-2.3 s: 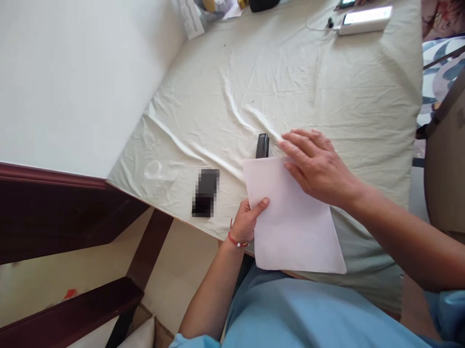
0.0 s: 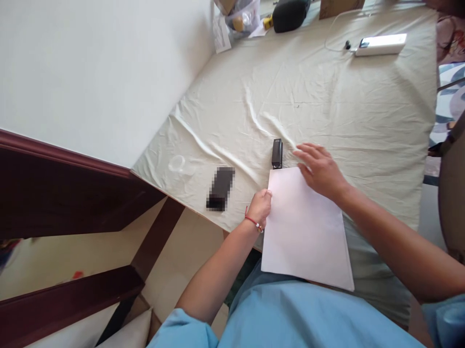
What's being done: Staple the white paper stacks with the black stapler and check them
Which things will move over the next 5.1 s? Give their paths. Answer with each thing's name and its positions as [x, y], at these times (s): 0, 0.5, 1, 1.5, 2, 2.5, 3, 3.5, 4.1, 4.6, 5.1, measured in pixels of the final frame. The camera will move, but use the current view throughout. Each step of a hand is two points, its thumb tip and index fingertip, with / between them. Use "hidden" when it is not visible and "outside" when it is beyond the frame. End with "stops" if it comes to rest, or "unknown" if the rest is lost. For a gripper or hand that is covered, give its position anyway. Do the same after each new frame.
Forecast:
white paper stack: [305, 225] [296, 208] [301, 198] [294, 200] [292, 202] [291, 202] [289, 200] [292, 202] [297, 205] [294, 201] [286, 212]
left hand: [275, 190]/[273, 199] [259, 189]/[261, 194] [273, 219]/[277, 224] [260, 215]/[266, 214] [261, 217]/[266, 215] [259, 216]/[264, 212] [259, 215]/[263, 212] unknown
right hand: [302, 164]/[292, 154] [314, 179]/[311, 181] [327, 171]/[326, 170] [326, 171]/[333, 173] [330, 171]/[332, 171] [333, 173]/[338, 170] [329, 181]/[336, 178] [338, 193]/[336, 197] [330, 171]/[337, 172] [332, 172]/[341, 171] [364, 255]/[357, 264]

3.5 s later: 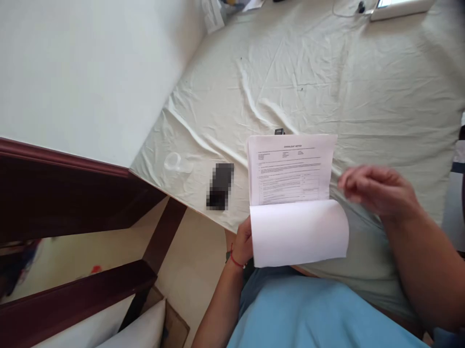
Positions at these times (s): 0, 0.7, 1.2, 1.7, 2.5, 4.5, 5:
white paper stack: [297, 199] [303, 202] [299, 198] [290, 210] [300, 202] hidden [297, 207]
right hand: [352, 191]/[350, 195] [341, 163]/[348, 163] [343, 164]/[354, 163] [385, 262]/[378, 275] [332, 170]/[340, 169] [383, 248]/[371, 251] [339, 163]/[338, 154]

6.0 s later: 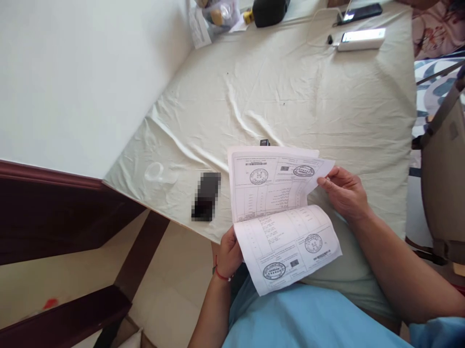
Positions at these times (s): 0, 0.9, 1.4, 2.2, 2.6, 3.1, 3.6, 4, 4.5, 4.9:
white paper stack: [280, 213] [276, 218] [278, 212] [291, 206] [289, 220] [296, 230] [306, 242] [308, 237] [302, 219] [301, 217]
left hand: [252, 233]/[253, 223] [252, 238]/[247, 238] [253, 231]/[251, 229] [265, 231]/[268, 226] [264, 210]/[261, 199] [270, 213]/[271, 207] [276, 218]/[278, 215] [271, 206]/[272, 207] [269, 190]/[267, 196] [270, 188]/[269, 192]
right hand: [319, 179]/[322, 180] [321, 183]/[317, 187] [319, 173]/[319, 170] [305, 192]/[303, 190] [301, 195]/[295, 200] [298, 176]/[287, 157] [269, 181]/[265, 186] [279, 173]/[279, 180] [281, 161]/[280, 167] [281, 166]/[261, 164]

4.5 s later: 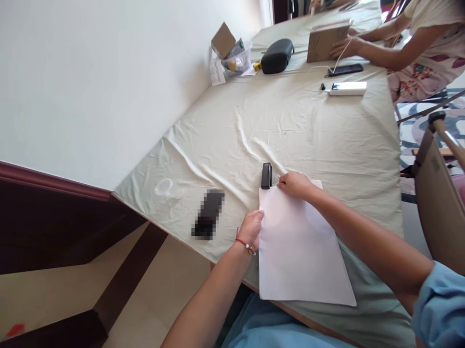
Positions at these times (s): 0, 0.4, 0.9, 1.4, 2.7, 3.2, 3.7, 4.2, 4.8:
white paper stack: [302, 242] [300, 239] [297, 258] [279, 240] [276, 219] [276, 217] [273, 233] [274, 224] [278, 220]
left hand: [270, 210]/[267, 216] [271, 208]/[270, 212] [267, 217]/[267, 228] [239, 218]/[247, 222] [250, 243]/[251, 254] [248, 242]/[251, 252] [251, 254]/[243, 261] [249, 254]/[245, 267] [250, 254]/[250, 262]
right hand: [281, 184]/[280, 189] [281, 189]/[263, 186] [293, 177]/[289, 165] [292, 199]/[289, 196] [306, 189]/[310, 193] [308, 190]/[313, 192] [341, 265]/[329, 262] [306, 192]/[309, 197] [307, 193]/[311, 199]

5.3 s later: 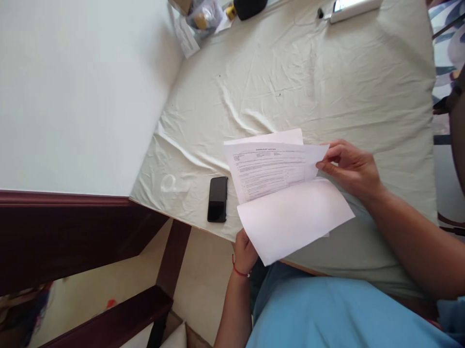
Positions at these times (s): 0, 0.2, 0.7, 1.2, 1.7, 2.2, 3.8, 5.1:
white paper stack: [282, 193] [277, 195] [283, 193] [284, 193] [277, 190] [284, 195] [291, 200] [284, 202]
left hand: [262, 232]/[262, 236] [264, 234]/[259, 229] [262, 230]/[263, 240] [264, 230]/[267, 237] [264, 229]/[264, 226] [263, 231]/[265, 238] [266, 230]/[266, 238] [263, 208]/[257, 194]
right hand: [316, 165]/[321, 163] [333, 195]/[334, 190] [316, 155]/[319, 150] [314, 158]/[317, 159] [334, 179]/[336, 178] [320, 151]/[322, 147] [335, 149]/[330, 146] [305, 190]/[292, 186]

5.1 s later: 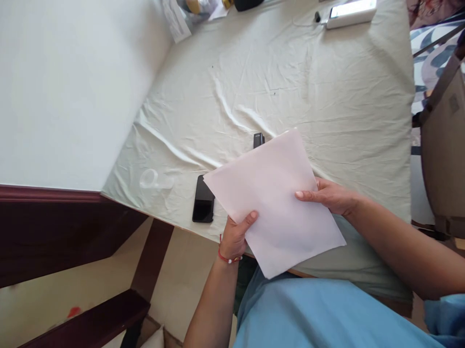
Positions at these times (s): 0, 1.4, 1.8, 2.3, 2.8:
white paper stack: [275, 204] [306, 219] [302, 208] [303, 208] [300, 216]
left hand: [254, 210]/[247, 195] [265, 183]/[263, 188] [264, 173]/[264, 177] [261, 176]/[263, 179] [253, 187]/[258, 193]
right hand: [296, 193]/[283, 188] [275, 163]/[276, 170] [275, 152]/[269, 152] [272, 161]/[253, 161] [326, 158]/[314, 159]

